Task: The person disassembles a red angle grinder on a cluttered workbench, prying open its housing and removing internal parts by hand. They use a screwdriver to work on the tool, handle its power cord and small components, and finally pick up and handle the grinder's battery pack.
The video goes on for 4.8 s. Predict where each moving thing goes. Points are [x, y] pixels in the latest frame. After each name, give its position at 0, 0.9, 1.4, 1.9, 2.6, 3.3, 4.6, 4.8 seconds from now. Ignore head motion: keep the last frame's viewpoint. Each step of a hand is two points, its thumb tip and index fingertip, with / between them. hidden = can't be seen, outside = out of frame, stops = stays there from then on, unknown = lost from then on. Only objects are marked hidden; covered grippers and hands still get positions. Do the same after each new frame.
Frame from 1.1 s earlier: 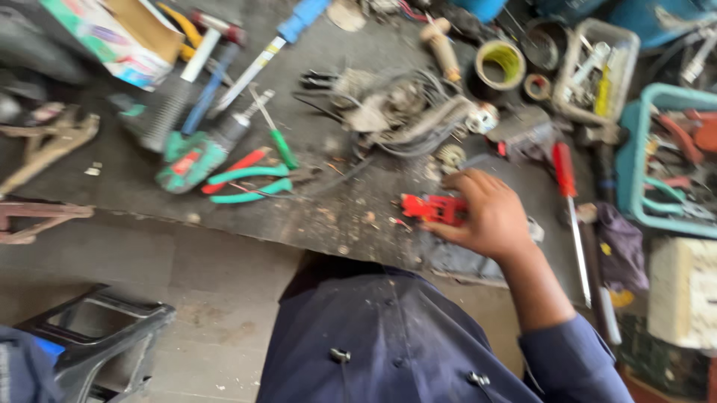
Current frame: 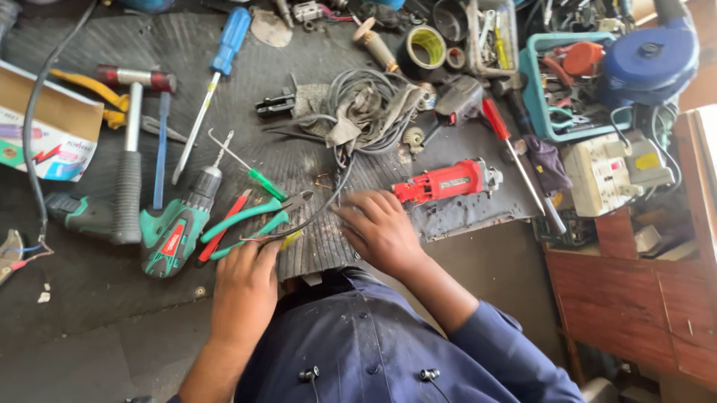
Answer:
grey coiled power cord: [361, 112] [407, 126] [387, 128] [354, 123] [375, 147] [386, 108] [284, 73] [290, 67]
bunched grey-brown rag: [379, 115] [392, 50] [372, 61] stops
left hand: [273, 267]/[278, 242] [420, 77]/[401, 14] [357, 178]/[351, 191] [370, 190]/[346, 171] [373, 157]/[373, 143] [298, 104]/[299, 93] [304, 126]/[315, 103] [333, 184]/[334, 164]
right hand: [345, 232]/[338, 212] [440, 78]/[438, 73] [436, 124]/[433, 119] [431, 113]/[429, 110] [407, 156]/[399, 142] [645, 73]/[612, 91] [512, 163]/[501, 160] [479, 198]/[460, 185]

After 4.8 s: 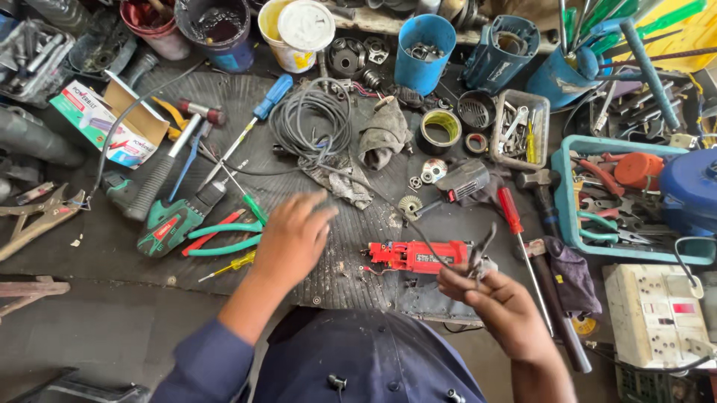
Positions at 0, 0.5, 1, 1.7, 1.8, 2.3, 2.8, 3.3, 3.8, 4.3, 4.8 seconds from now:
dark grey grinder rear housing: [464, 179] [464, 179] [477, 185] [297, 295] [307, 301] [216, 255] [215, 327] [244, 329] [426, 350] [521, 323] outside
black rubber cord sleeve: hidden hidden hidden hidden hidden [343, 250] [310, 231] stops
left hand: [325, 230]/[331, 212] [326, 296]/[332, 270] [262, 300]/[273, 277] [260, 302]/[287, 282] [269, 322]/[281, 282] [221, 285]/[207, 234] [203, 320]/[261, 277] [231, 320]/[285, 281] [323, 338]/[337, 300] [297, 325]/[313, 310] [291, 322]/[305, 316]
right hand: [474, 290]/[457, 270] [390, 275]/[390, 269] [467, 174]/[501, 160] [343, 291]/[331, 274] [343, 288]/[321, 276] [330, 258]/[340, 240] [214, 369]/[217, 292] [238, 375]/[251, 304] [406, 366]/[457, 323] [503, 311]/[546, 315] [589, 356]/[671, 393]

